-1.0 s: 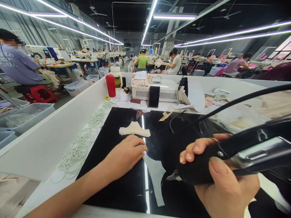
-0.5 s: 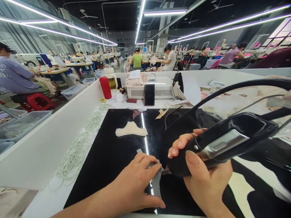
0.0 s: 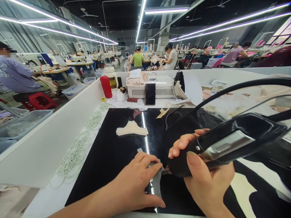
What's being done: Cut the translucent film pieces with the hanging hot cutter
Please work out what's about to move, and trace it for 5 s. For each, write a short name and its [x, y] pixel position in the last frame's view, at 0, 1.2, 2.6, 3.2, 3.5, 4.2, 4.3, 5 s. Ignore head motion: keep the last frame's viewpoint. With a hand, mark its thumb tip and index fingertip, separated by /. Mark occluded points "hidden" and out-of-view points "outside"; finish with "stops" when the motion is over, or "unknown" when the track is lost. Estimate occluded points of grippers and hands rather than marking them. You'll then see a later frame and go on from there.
black hot cutter: [221, 146] [223, 164] [247, 159] [221, 161] [224, 166] [232, 160] [231, 162] [230, 174]
translucent film piece: [156, 179] [158, 179] [165, 175] [164, 177] [164, 179] [168, 176] stops
left hand: [166, 215]/[164, 167] [168, 210]/[166, 168] [158, 177]/[160, 181] [162, 187]/[167, 183] [162, 188]/[168, 181] [162, 205]/[169, 189] stops
right hand: [186, 148]/[198, 135] [197, 164]/[204, 144] [217, 150]/[234, 137] [194, 163]/[203, 143] [198, 166]/[206, 146] [201, 160]/[210, 141] [199, 161]/[208, 143] [202, 174]/[210, 151]

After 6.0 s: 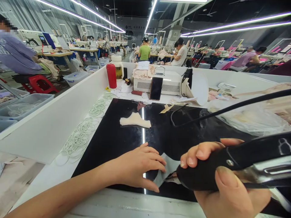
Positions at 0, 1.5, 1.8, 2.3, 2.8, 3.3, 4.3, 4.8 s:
black hot cutter: [241, 165] [266, 154] [274, 154] [289, 154] [271, 153] outside [253, 141] [240, 137]
translucent film piece: [168, 167] [167, 168] [169, 168] [170, 167] [169, 168] [170, 168] [161, 163] [154, 157]
left hand: [160, 192]/[168, 178] [161, 199]/[171, 175] [160, 197]/[171, 175] [159, 195]/[171, 176] [158, 194]/[171, 176] [158, 193]/[172, 176] [153, 162]/[156, 158] [152, 152]/[149, 149]
right hand: [216, 161]/[227, 143] [222, 148]/[237, 139] [228, 147]/[244, 138] [238, 145]/[254, 137] [231, 145]/[249, 138] [241, 144]/[261, 138] unknown

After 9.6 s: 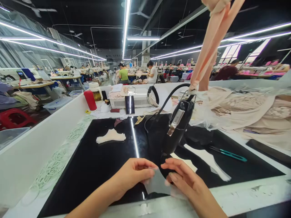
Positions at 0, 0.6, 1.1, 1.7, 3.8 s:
translucent film piece: [158, 183] [135, 181] [131, 179] [130, 175] [131, 171]
left hand: [160, 174]/[157, 173] [138, 170]/[133, 173] [130, 168]/[126, 170] [124, 164]/[126, 166] [121, 171]/[128, 164]
right hand: [171, 171]/[165, 165] [148, 179]/[149, 181] [144, 182]/[146, 186] [150, 180]/[145, 180] [199, 151]/[200, 154]

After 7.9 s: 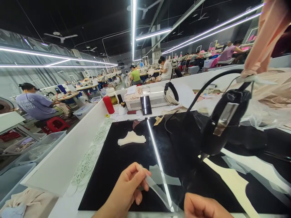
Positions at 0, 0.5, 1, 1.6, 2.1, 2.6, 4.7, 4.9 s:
black hot cutter: [223, 122] [223, 122] [223, 122] [223, 122] [223, 122] [223, 122] [197, 125] [163, 125]
translucent film piece: [159, 176] [159, 176] [159, 176] [159, 176] hidden hidden [165, 180] [164, 179]
translucent film piece: [157, 190] [159, 203] [159, 191] [159, 176] [160, 178] [159, 179] [165, 180] [165, 179]
left hand: [147, 168]/[143, 180] [154, 217]/outside [155, 183]/[153, 178] [155, 175]/[152, 173] [152, 175]/[151, 183] [152, 177]/[151, 184] [169, 194]/[162, 181] [169, 193]/[161, 182]

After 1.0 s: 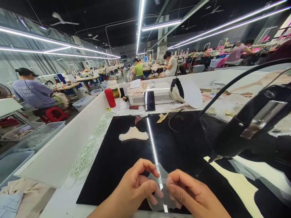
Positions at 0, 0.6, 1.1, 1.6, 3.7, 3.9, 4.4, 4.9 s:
black hot cutter: [255, 124] [255, 124] [255, 124] [255, 124] [217, 126] [182, 123] [164, 124] [168, 123]
translucent film piece: [160, 173] [160, 173] hidden hidden [167, 179] [166, 178] [168, 179] [168, 179]
translucent film piece: [162, 191] [161, 174] [161, 176] [161, 177] [167, 179] [166, 178] [169, 179] [169, 179]
left hand: [159, 183]/[156, 177] [157, 173]/[153, 170] [153, 173]/[152, 180] [153, 175]/[152, 181] [171, 193]/[163, 179] stops
right hand: [163, 182]/[169, 195] [170, 176]/[167, 179] [173, 179]/[164, 177] unknown

